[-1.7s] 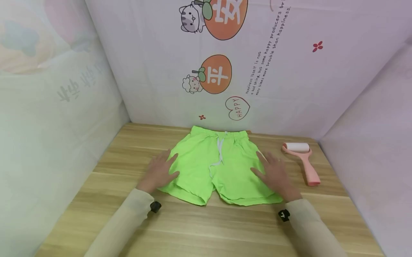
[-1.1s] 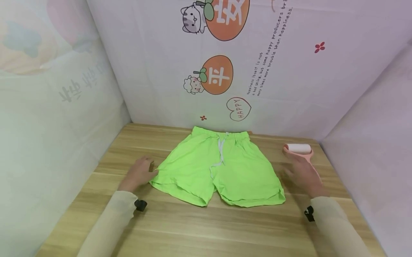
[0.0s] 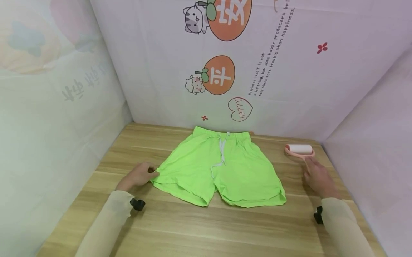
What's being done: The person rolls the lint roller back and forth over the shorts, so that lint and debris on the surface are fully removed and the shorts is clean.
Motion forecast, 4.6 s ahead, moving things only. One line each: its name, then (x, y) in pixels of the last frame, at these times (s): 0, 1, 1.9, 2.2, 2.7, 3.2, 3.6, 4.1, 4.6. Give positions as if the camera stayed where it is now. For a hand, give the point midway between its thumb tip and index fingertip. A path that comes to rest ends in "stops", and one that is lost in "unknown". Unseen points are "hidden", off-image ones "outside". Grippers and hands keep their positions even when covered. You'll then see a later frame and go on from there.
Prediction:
pink lint roller: (306, 158) (299, 147) (233, 135) (205, 141) (175, 155) (174, 159) (183, 157) (204, 153) (226, 151)
right hand: (310, 166) (308, 151) (244, 138) (216, 142) (185, 153) (183, 158) (193, 155) (215, 151) (237, 149)

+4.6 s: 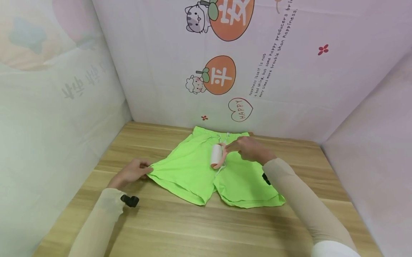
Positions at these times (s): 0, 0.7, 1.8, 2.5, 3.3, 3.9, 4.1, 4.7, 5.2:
pink lint roller: (226, 151) (243, 151) (279, 164) (289, 162) (206, 158) (183, 161) (176, 161) (183, 157) (223, 146)
right hand: (237, 149) (255, 150) (293, 164) (303, 161) (218, 155) (193, 159) (187, 159) (195, 155) (234, 144)

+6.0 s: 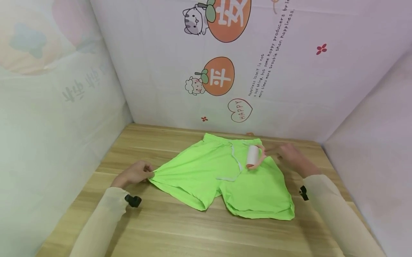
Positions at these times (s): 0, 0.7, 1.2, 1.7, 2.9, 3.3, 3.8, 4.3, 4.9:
pink lint roller: (265, 154) (288, 164) (302, 180) (297, 176) (244, 142) (243, 142) (261, 151) (255, 148) (221, 144)
neon green shorts: (227, 175) (228, 176) (228, 176) (228, 178) (216, 165) (214, 165) stops
right hand: (278, 153) (301, 165) (313, 182) (309, 181) (253, 146) (253, 146) (272, 153) (267, 148) (232, 143)

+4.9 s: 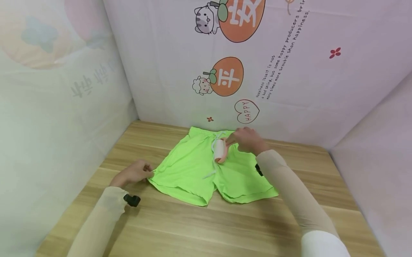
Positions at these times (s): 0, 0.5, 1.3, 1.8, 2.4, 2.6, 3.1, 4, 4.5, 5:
pink lint roller: (227, 146) (206, 144) (182, 149) (170, 152) (173, 160) (181, 161) (212, 161) (270, 167) (298, 175) (289, 176)
neon green shorts: (217, 166) (212, 165) stops
left hand: (158, 175) (159, 175) (159, 174) (156, 174) (152, 174) (149, 173) (145, 174) (147, 174) (151, 174) (152, 174)
right hand: (239, 144) (215, 143) (190, 149) (181, 151) (185, 158) (192, 159) (223, 159) (284, 168) (311, 178) (304, 177)

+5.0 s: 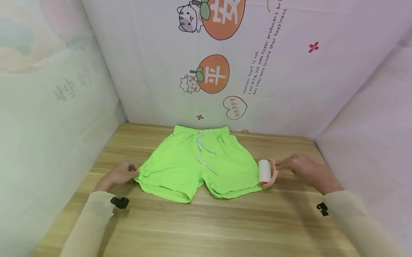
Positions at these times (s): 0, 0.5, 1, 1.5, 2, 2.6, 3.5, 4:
pink lint roller: (277, 168) (267, 165) (249, 159) (231, 155) (210, 151) (191, 148) (163, 148) (163, 137)
right hand: (291, 168) (279, 164) (258, 159) (243, 154) (220, 150) (203, 148) (174, 150) (175, 138)

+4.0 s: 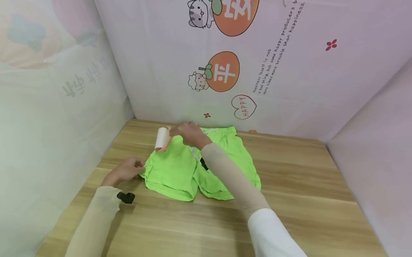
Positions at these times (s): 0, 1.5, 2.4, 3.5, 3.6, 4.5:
pink lint roller: (170, 136) (229, 130) (259, 138) (297, 146) (296, 143) (258, 136)
neon green shorts: (201, 162) (203, 162) (218, 169) (221, 171) (222, 172) (219, 169)
left hand: (149, 170) (139, 173) (149, 173) (154, 174) (156, 175) (158, 178)
right hand: (182, 137) (240, 131) (271, 138) (307, 148) (306, 146) (268, 134)

